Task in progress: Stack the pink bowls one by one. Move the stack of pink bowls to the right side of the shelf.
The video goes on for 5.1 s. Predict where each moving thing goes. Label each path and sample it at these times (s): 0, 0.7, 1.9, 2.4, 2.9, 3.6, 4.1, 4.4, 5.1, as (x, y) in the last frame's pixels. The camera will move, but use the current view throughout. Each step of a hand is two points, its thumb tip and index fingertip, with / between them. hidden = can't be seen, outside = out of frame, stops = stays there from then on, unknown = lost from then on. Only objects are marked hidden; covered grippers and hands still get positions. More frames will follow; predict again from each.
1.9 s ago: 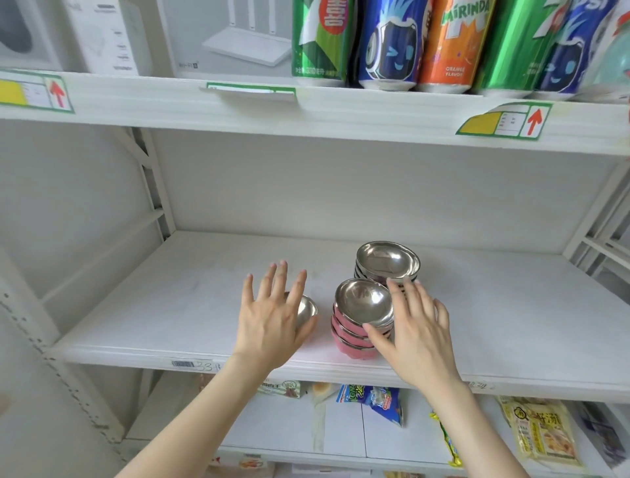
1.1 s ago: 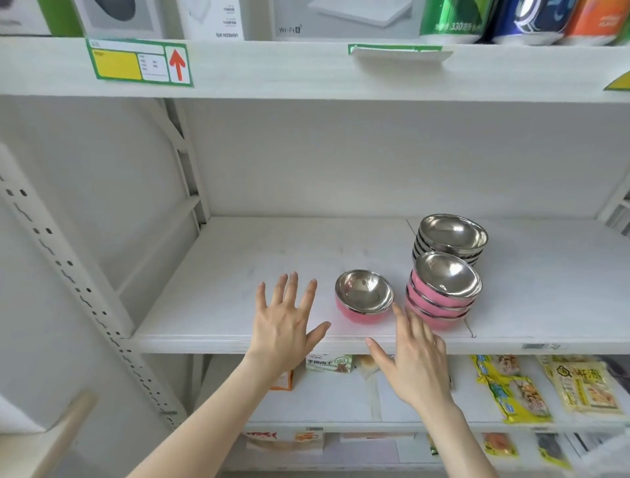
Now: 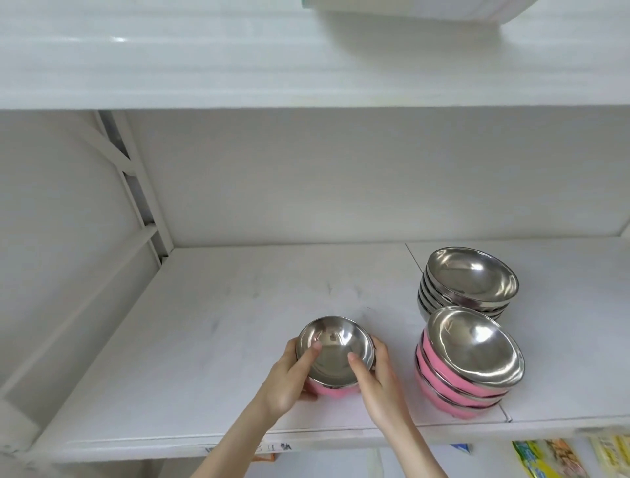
pink bowl with steel interior: (336, 355) (393, 383) (471, 331) (490, 336) (490, 336) (511, 325) outside outside outside
stack of pink bowls: (469, 363) (469, 363) (469, 363) (469, 363) (469, 363) (491, 355) (623, 355) outside outside
left hand: (321, 340)/(319, 341) (371, 376)/(356, 367) (481, 334)/(433, 331) (496, 358)/(430, 320) (510, 401)/(421, 353) (509, 342)/(491, 330) outside outside outside
right hand: (352, 353)/(357, 336) (417, 377)/(425, 345) (495, 323)/(495, 318) (532, 347)/(540, 312) (573, 403)/(556, 351) (551, 341)/(503, 337) outside outside outside

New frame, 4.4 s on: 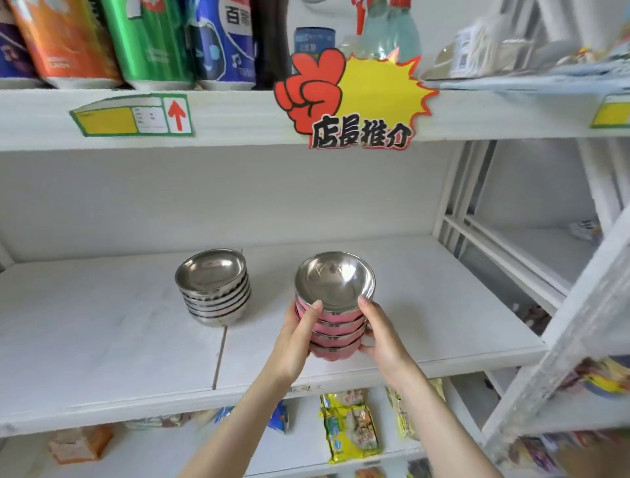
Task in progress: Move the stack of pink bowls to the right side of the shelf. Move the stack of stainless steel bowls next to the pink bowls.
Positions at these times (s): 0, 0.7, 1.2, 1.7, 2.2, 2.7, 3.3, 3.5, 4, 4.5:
pink bowl with steel interior: (335, 283) (477, 255) (487, 269) stops
stack of pink bowls: (334, 313) (462, 285) (469, 298) stops
left hand: (321, 300)/(323, 291) (478, 267)/(464, 266) (498, 279)/(471, 280) (493, 285)/(446, 272) (439, 312)/(405, 285) (339, 335)/(315, 299) (218, 304)/(206, 272) (189, 286)/(178, 261) (187, 269)/(201, 276) (180, 273)/(200, 283)
right hand: (358, 299)/(340, 299) (505, 261)/(479, 268) (514, 275)/(492, 277) (513, 281)/(514, 271) (504, 298)/(516, 266) (403, 323)/(420, 288) (277, 292)/(303, 266) (245, 277)/(273, 254) (237, 270)/(237, 281) (235, 273)/(231, 283)

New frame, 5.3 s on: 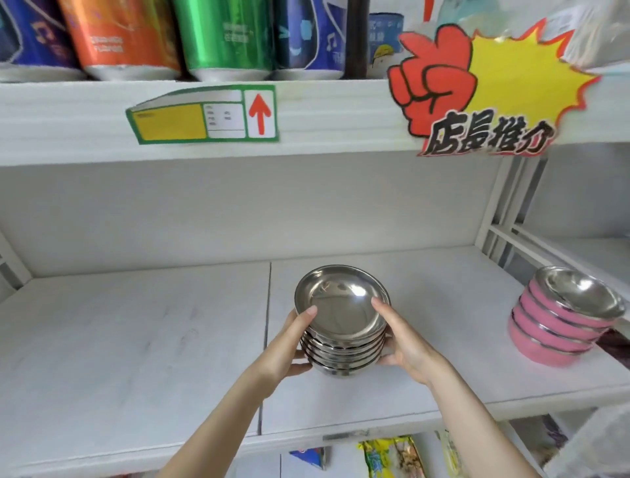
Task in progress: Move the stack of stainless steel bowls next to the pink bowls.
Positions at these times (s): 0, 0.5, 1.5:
stack of stainless steel bowls: (343, 318) (462, 314) (487, 317)
left hand: (312, 307)/(316, 303) (437, 299)/(418, 297) (454, 303)/(447, 307)
right hand: (371, 300)/(360, 306) (487, 290)/(466, 300) (505, 302)/(484, 303)

